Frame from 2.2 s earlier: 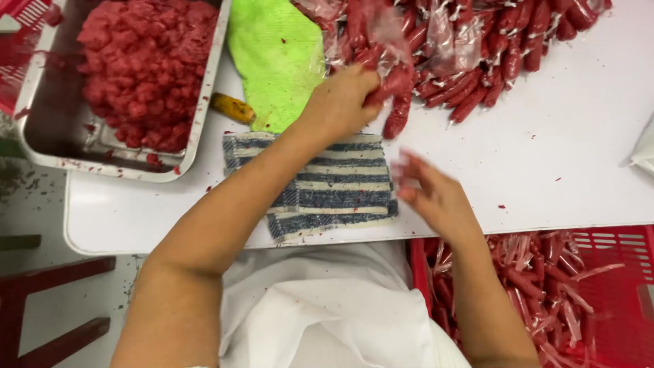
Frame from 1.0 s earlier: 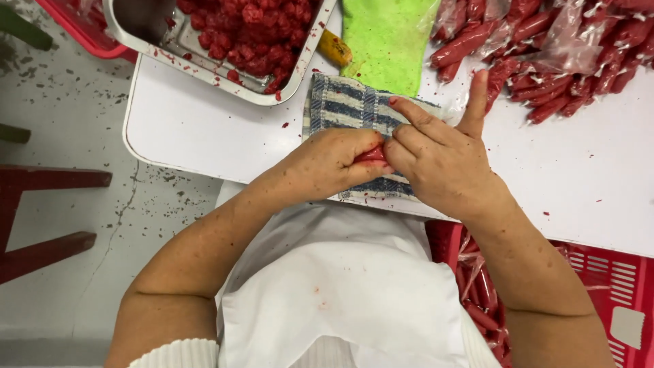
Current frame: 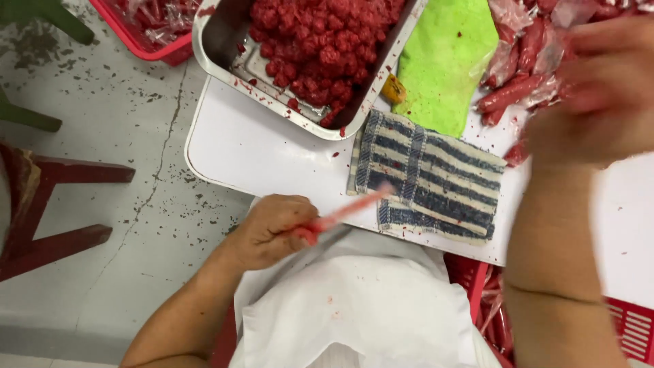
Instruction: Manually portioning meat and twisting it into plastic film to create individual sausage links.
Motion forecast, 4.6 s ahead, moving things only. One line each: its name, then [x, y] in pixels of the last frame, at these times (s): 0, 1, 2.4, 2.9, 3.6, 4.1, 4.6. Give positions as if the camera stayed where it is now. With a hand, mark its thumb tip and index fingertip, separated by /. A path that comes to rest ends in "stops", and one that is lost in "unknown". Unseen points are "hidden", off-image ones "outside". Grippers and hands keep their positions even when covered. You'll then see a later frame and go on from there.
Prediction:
red sausage in plastic film: [305, 231] [502, 201] [435, 192] [452, 230] [483, 171] [494, 211] [491, 188]
small yellow pricking tool: [392, 89] [392, 89] [392, 89] [392, 89] [392, 89] [392, 89] [422, 129]
left hand: [315, 237]/[314, 241] [541, 222]/[556, 161] [407, 220]/[411, 233] [421, 254]/[416, 263] [473, 199]/[474, 211] [492, 212]/[479, 208] [455, 93]/[447, 94]
right hand: [555, 125]/[514, 64] [498, 187]/[475, 192] [407, 221]/[402, 210] [460, 267]/[444, 267] [490, 193]/[477, 197] [505, 216]/[493, 218] [514, 198]/[520, 193]

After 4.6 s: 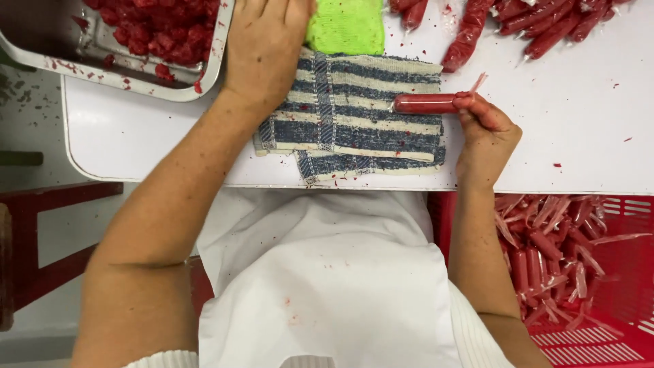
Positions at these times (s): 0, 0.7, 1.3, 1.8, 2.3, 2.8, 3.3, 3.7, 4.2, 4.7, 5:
red sausage in plastic film: [429, 103] [427, 105] [418, 101] [417, 100] [387, 103] [367, 117] [377, 111] [397, 161] hidden hidden hidden
red sausage in plastic film: hidden hidden hidden hidden hidden hidden hidden hidden outside [377, 135] [349, 145]
small yellow pricking tool: [320, 56] [382, 105] [372, 106] [336, 73] [319, 95] stops
left hand: outside [380, 109]/[383, 101] [367, 113]/[370, 106] [338, 86]/[340, 58] [386, 144]/[367, 118] [372, 154]/[370, 101] [377, 119]/[375, 80] [392, 150]/[409, 155] outside [359, 144]/[366, 139] [385, 97]/[395, 46]
right hand: [459, 108]/[461, 100] [455, 104]/[456, 96] [452, 105]/[450, 101] [450, 111]/[455, 103] [380, 119]/[370, 121] [372, 123]/[374, 113] [366, 115]/[410, 76] [375, 164]/[366, 137] [469, 230]/[462, 196] [481, 59]/[455, 86] [423, 79]/[401, 106]

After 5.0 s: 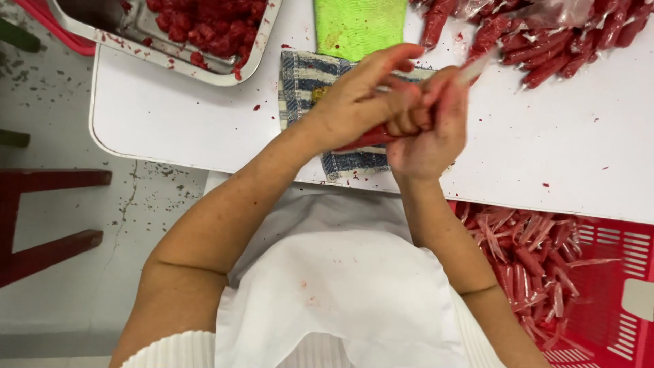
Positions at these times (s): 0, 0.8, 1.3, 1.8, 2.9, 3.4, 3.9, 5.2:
red sausage in plastic film: [376, 136] [432, 129] [365, 149] [386, 249] [376, 145] [377, 145] [399, 143] hidden
left hand: [415, 95]/[425, 53] [459, 124]/[434, 129] [330, 179]/[334, 190] [375, 213]/[368, 217] [388, 188]/[381, 139] [392, 174]/[378, 157] [410, 140]/[417, 141] [403, 122]/[418, 87]
right hand: [453, 80]/[429, 104] [411, 144]/[391, 154] [332, 181]/[331, 171] [427, 253]/[418, 255] [395, 148]/[386, 161] [383, 153]/[380, 140] [407, 139]/[397, 113] [454, 89]/[471, 40]

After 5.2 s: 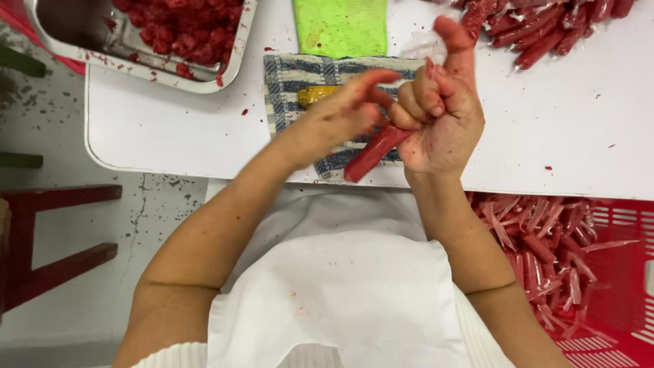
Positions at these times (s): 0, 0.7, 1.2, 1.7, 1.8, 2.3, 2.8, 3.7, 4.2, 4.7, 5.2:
red sausage in plastic film: [376, 150] [337, 151] [288, 145] [188, 193] [197, 152] [308, 132] [363, 136] [352, 113] [366, 137] [372, 137] [376, 144]
left hand: [375, 115]/[393, 79] [355, 159]/[327, 166] [282, 157]/[267, 163] [182, 199]/[205, 204] [200, 156]/[213, 175] [299, 116]/[319, 77] [321, 141]/[339, 127] [380, 135]/[390, 147] [366, 129]/[364, 142] [384, 158]/[360, 134] [383, 132]/[386, 116]
right hand: [427, 77]/[438, 25] [349, 134]/[343, 122] [294, 138]/[310, 126] outside [225, 14]/outside [306, 125]/[291, 130] [376, 134]/[370, 140] [391, 113]/[389, 117] [379, 127]/[368, 141] [380, 151]/[366, 134] [374, 135]/[401, 109]

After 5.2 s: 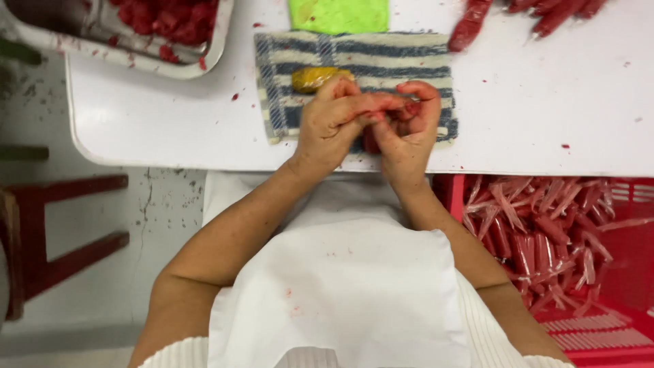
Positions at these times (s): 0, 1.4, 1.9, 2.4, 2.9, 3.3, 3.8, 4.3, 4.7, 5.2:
red sausage in plastic film: [470, 22] [470, 22] [472, 15] [474, 9] [431, 62] [371, 118] [370, 114] [357, 121] [320, 136] [277, 145]
steel tray of minced meat: [123, 16] outside outside outside [142, 20] stops
left hand: [379, 117]/[382, 100] [200, 116]/[133, 49] [217, 101]/[159, 38] [261, 97]/[210, 16] [400, 108]/[375, 14] [374, 144]/[369, 60] [373, 125]/[369, 109] [347, 132]/[338, 144] [314, 146]/[289, 157] [255, 153]/[242, 166]
right hand: [371, 120]/[400, 91] outside [280, 31]/outside outside [430, 64]/[447, 20] [477, 23]/[429, 49] [461, 50]/[427, 60] [396, 104]/[372, 76] [319, 108]/[334, 130] [276, 92]/[281, 94]

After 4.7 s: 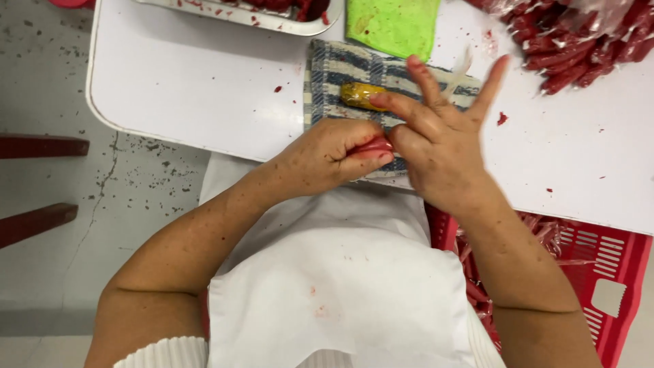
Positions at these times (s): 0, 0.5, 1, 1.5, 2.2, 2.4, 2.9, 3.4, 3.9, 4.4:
red sausage in plastic film: [374, 147] [307, 143] [203, 203] [351, 107] [473, 138] [482, 149] [412, 129] [420, 136] [424, 137] [403, 144]
small yellow pricking tool: [365, 96] [365, 96] [365, 96] [365, 96] [365, 96] [365, 96] [365, 96] [365, 96] [365, 96] [376, 110]
left hand: [386, 157]/[355, 163] [332, 154]/[306, 164] [236, 221]/[226, 210] [370, 127]/[349, 136] [489, 89]/[488, 114] [466, 128]/[452, 141] [363, 174]/[362, 189] [424, 161]/[421, 178] [407, 148]/[394, 159] [369, 102]/[371, 95]
right hand: [395, 122]/[398, 145] [365, 99]/[361, 101] outside [381, 89]/[350, 76] [428, 149]/[433, 156] [452, 131]/[425, 148] [383, 171]/[368, 160] [439, 138]/[441, 136] [415, 157]/[407, 163] [394, 185]/[389, 181]

